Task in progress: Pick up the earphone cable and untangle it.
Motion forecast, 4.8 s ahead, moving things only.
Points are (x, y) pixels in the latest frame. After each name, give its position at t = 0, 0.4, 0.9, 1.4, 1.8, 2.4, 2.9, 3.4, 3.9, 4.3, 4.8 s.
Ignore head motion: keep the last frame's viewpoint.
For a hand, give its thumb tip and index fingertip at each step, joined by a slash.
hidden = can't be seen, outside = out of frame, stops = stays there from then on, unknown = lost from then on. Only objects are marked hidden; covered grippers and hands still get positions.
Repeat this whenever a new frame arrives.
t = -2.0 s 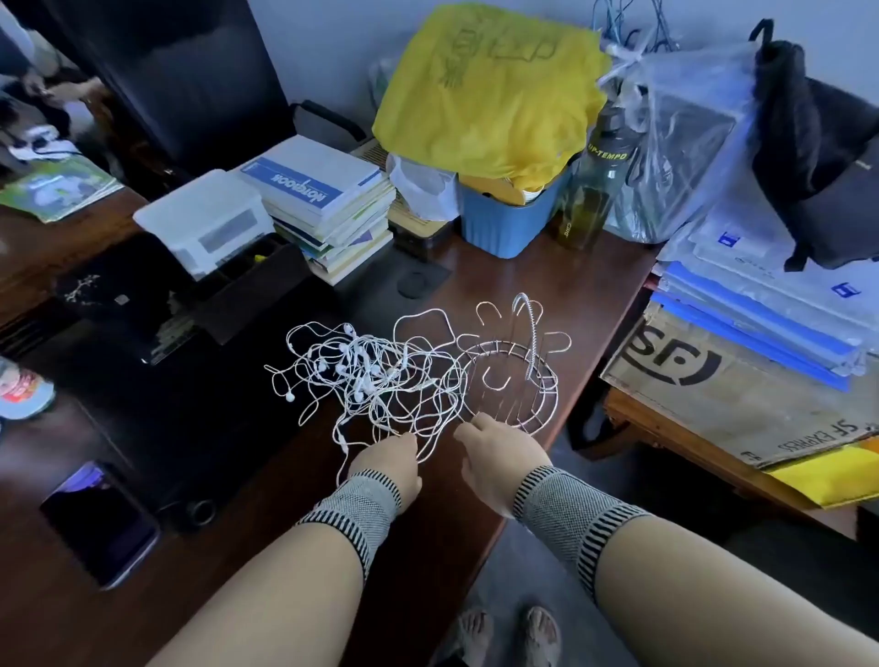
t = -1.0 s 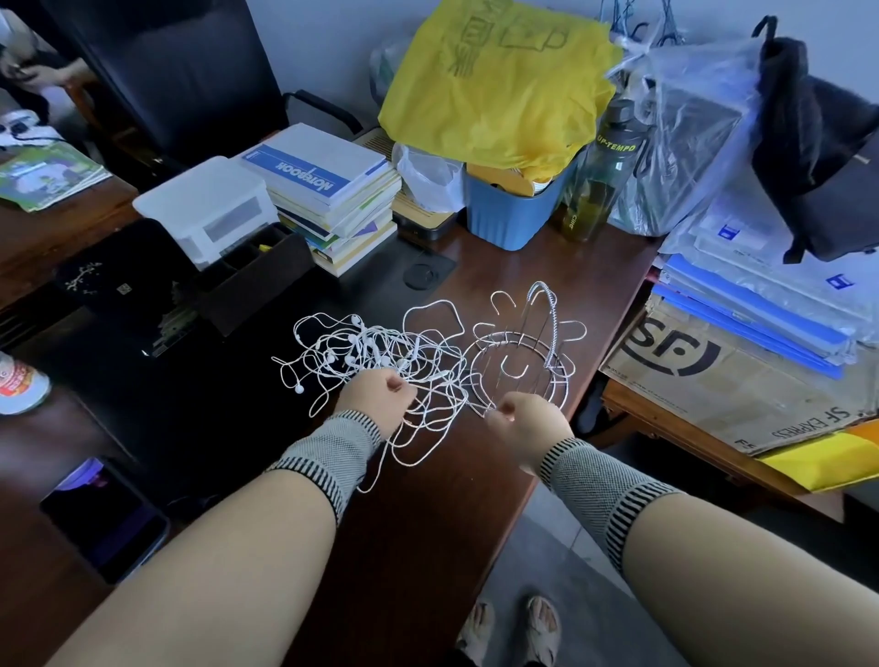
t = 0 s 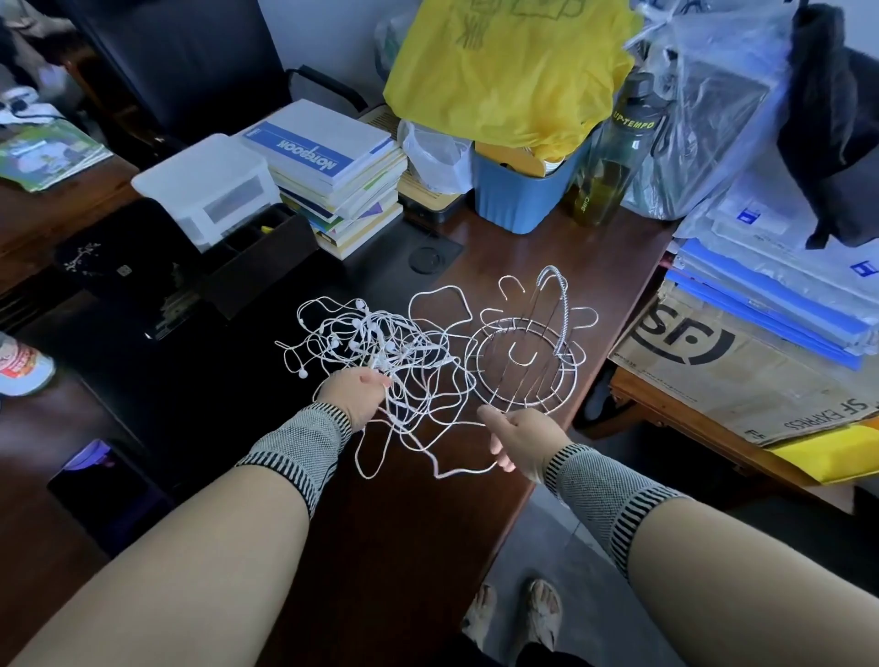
white wired earphones: hidden hidden hidden hidden hidden hidden (381, 369) (454, 373) (516, 333) (567, 310) (609, 176)
tangled bunch of white earphones: (385, 358) (383, 360) (380, 355) (377, 350) (371, 353) (373, 351) (368, 349) (413, 368) stops
left hand: (375, 385)/(390, 382) (350, 421)/(332, 443) (305, 380)/(299, 370) (310, 367)/(296, 359) (312, 380)/(300, 390) (330, 385)/(310, 389) (368, 363)/(363, 368) (445, 373)/(440, 377) (554, 313)/(534, 328) (636, 211)/(597, 268) (591, 179)/(581, 195)
right hand: (479, 401)/(491, 453) (448, 425)/(457, 442) (428, 414)/(435, 427) (412, 401)/(420, 414) (407, 401)/(415, 414) (414, 403)/(423, 417) (399, 368)/(395, 394) (468, 367)/(463, 377) (528, 342)/(516, 340) (576, 294)/(592, 308) (691, 200)/(728, 196)

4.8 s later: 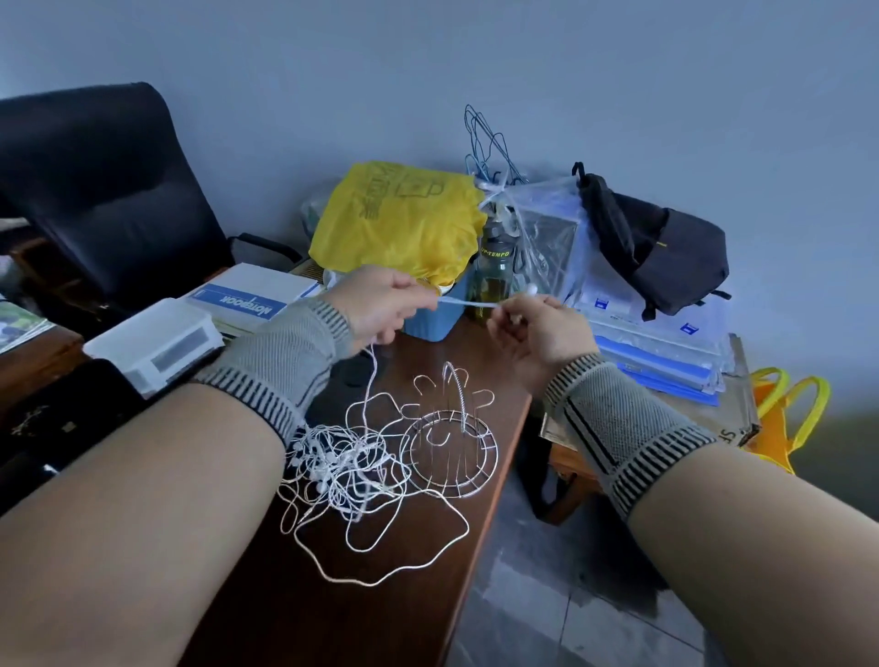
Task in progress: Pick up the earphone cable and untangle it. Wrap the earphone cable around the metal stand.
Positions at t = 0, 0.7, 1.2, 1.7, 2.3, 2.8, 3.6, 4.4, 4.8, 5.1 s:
white wired earphones: (446, 300) (412, 335) (398, 365) (390, 378) (400, 390) (398, 399) (433, 421) (426, 427) (428, 423) (419, 414)
metal wire stand with hooks: (449, 433) (449, 433) (449, 433) (449, 433) (448, 430) (463, 418) (474, 422) (482, 414) (481, 395) (481, 395)
left hand: (436, 303)/(432, 313) (332, 332)/(310, 349) (365, 361)/(359, 372) (335, 371)/(326, 389) (415, 378)/(422, 395) (409, 385)/(416, 403) (439, 401)/(427, 418) (438, 419)/(440, 428) (427, 427)/(429, 432) (418, 424)/(411, 439)
right hand: (501, 307)/(517, 302) (523, 349)/(519, 338) (476, 367)/(463, 366) (486, 369)/(481, 367) (477, 391)/(444, 366) (459, 374)/(451, 367) (470, 404)/(460, 408) (450, 421)/(440, 413) (457, 393)/(451, 392) (462, 396)/(458, 396)

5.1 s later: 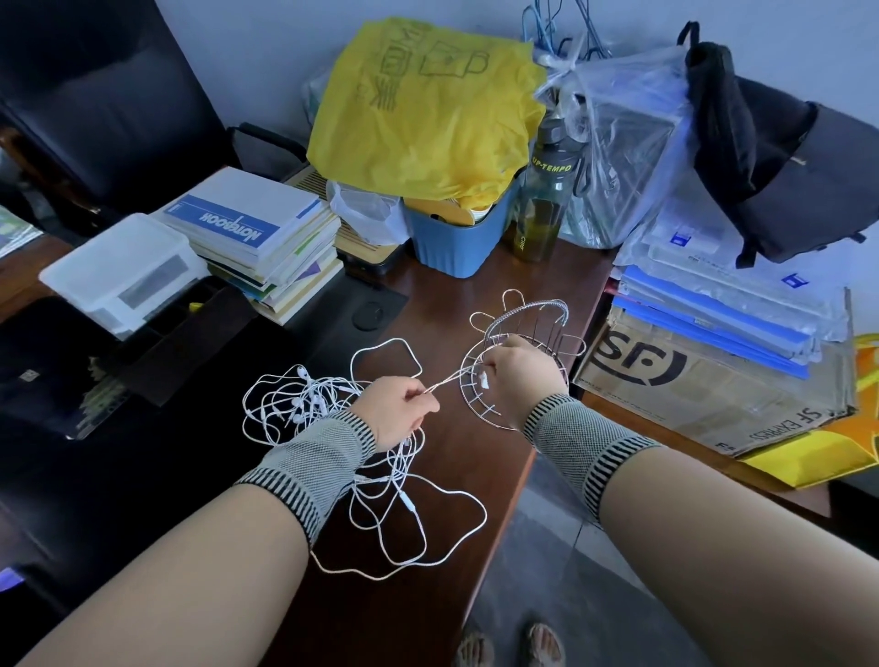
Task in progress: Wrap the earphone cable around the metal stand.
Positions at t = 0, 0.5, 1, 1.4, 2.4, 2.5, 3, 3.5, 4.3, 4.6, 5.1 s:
white wired earphones: (437, 386) (452, 404) (423, 410) (435, 416) (387, 333) (407, 361) (463, 448) (447, 364) (467, 370) (469, 417) (492, 454)
left hand: (434, 401)/(425, 421) (456, 406)/(440, 426) (408, 406)/(397, 427) (419, 414)/(400, 439) (317, 305)/(312, 303) (322, 344)/(319, 345) (389, 389)/(385, 396) (323, 303)/(317, 306) (342, 322)/(336, 325) (330, 310)/(327, 309) (416, 387)/(408, 393)
right hand: (492, 366)/(487, 363) (457, 404)/(450, 398) (494, 410)/(492, 373) (477, 409)/(480, 425) (466, 366)/(465, 393) (492, 366)/(494, 402) (496, 424)/(506, 384) (508, 368)/(497, 380) (490, 377)/(483, 398) (501, 393)/(499, 422) (476, 402)/(472, 417)

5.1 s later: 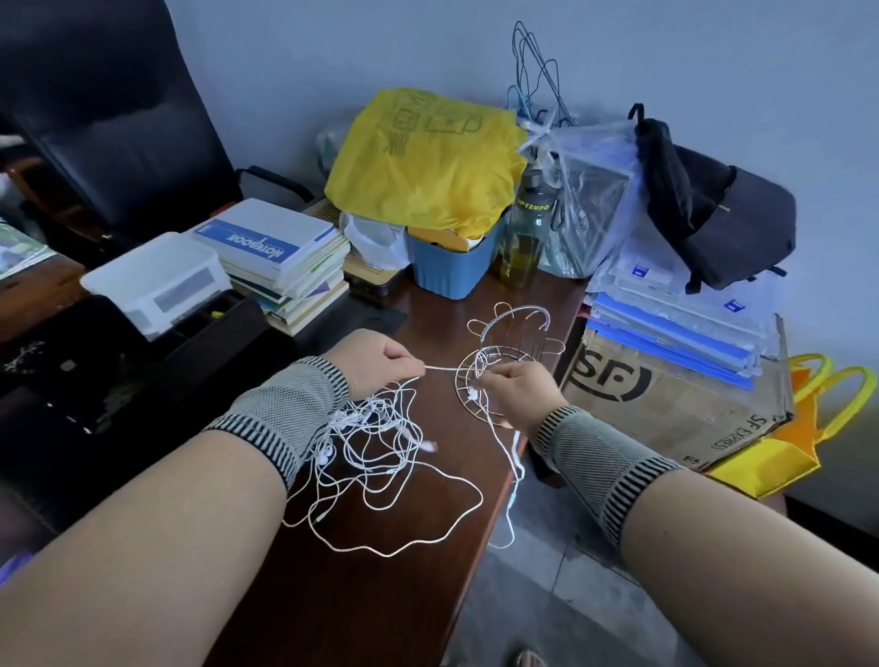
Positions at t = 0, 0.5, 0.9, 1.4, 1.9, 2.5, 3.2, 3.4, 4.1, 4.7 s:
white wired earphones: (492, 424) (510, 440) (525, 445) (484, 396) (486, 393) (481, 410) (510, 373) (519, 364) (532, 401) (520, 398)
left hand: (429, 365)/(422, 373) (478, 376)/(467, 388) (472, 359)/(467, 353) (461, 371)/(482, 361) (481, 380)/(501, 371) (486, 383)/(499, 390) (491, 368)/(483, 352) (489, 371)/(482, 355) (506, 394)/(499, 381) (513, 394)/(511, 404)
right hand: (478, 382)/(474, 395) (491, 429)/(481, 380) (514, 422)/(517, 446) (485, 387)/(480, 387) (482, 394)/(476, 406) (479, 418)/(467, 419) (522, 375)/(513, 394) (529, 367)/(523, 385) (536, 408)/(526, 429) (530, 401)/(518, 397)

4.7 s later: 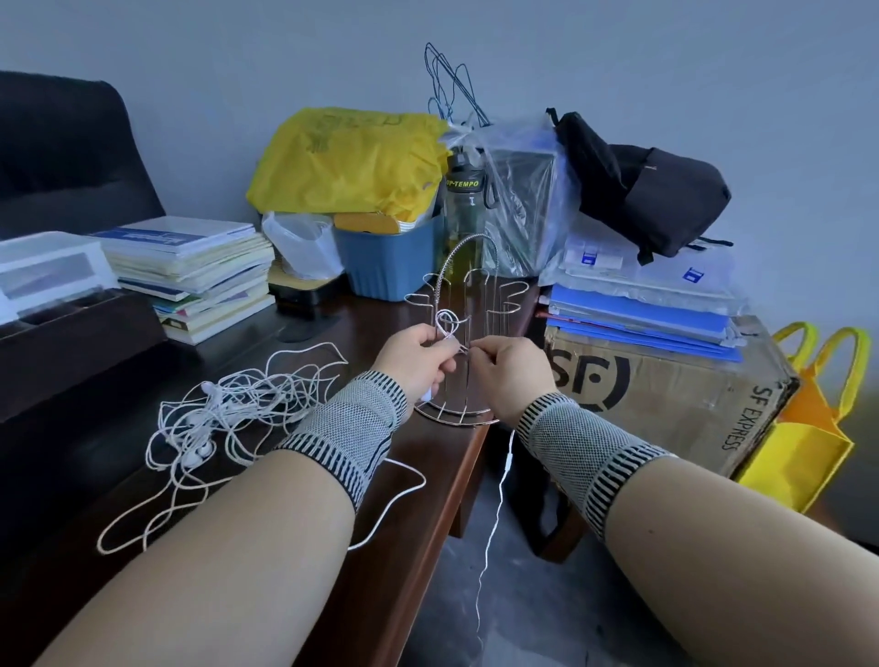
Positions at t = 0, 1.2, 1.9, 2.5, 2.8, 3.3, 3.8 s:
white wired earphones: (464, 345) (455, 382) (427, 387) (422, 392) (440, 376) (439, 378) (452, 371)
left hand: (456, 343)/(453, 352) (416, 374)/(421, 356) (431, 382)/(425, 385) (413, 397)/(433, 403) (420, 387)/(437, 374) (419, 359)/(441, 383) (444, 381)/(446, 389)
right hand: (476, 344)/(463, 349) (486, 372)/(486, 394) (423, 344)/(430, 374) (415, 381)/(415, 371) (432, 381)/(427, 399) (435, 395)/(439, 411) (470, 369)/(462, 379)

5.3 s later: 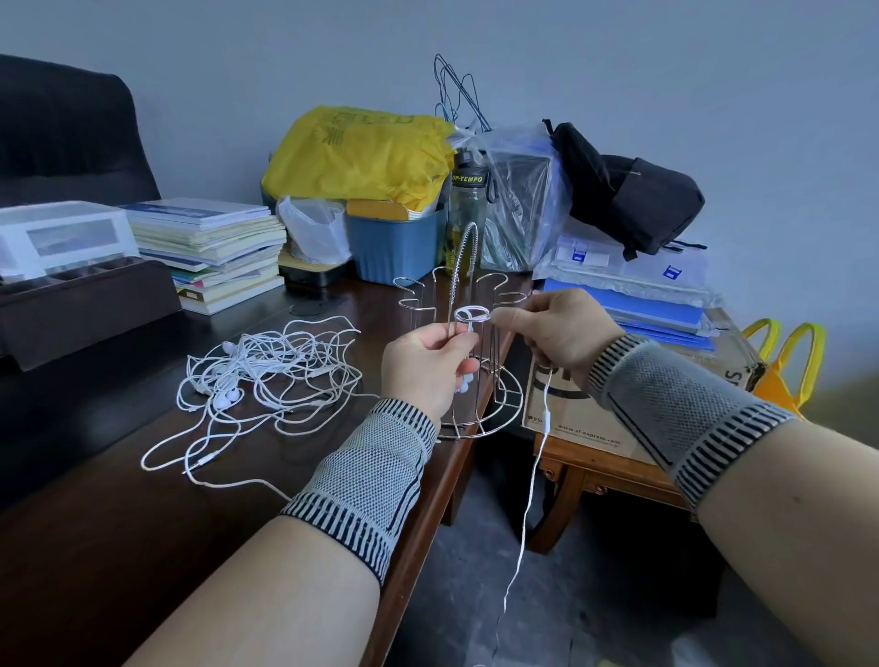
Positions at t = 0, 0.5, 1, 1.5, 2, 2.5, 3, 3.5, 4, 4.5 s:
white wired earphones: (472, 318) (467, 324) (486, 476) (473, 321) (472, 319) (473, 317) (475, 318) (469, 350) (469, 380) (491, 337)
left hand: (475, 336)/(474, 331) (474, 336)/(475, 340) (460, 362)/(476, 355) (467, 333)/(478, 336) (459, 319)/(473, 335) (474, 332)/(482, 339) (473, 333)/(479, 338) (441, 337)/(465, 340) (454, 317)/(474, 345) (491, 328)/(506, 341)
right hand: (488, 311)/(511, 333) (469, 286)/(470, 305) (453, 316)/(451, 327) (489, 342)/(487, 361) (503, 321)/(492, 316) (496, 298)/(517, 332) (485, 295)/(485, 310) (448, 308)/(459, 336) (467, 320)/(464, 315) (489, 368)/(487, 314)

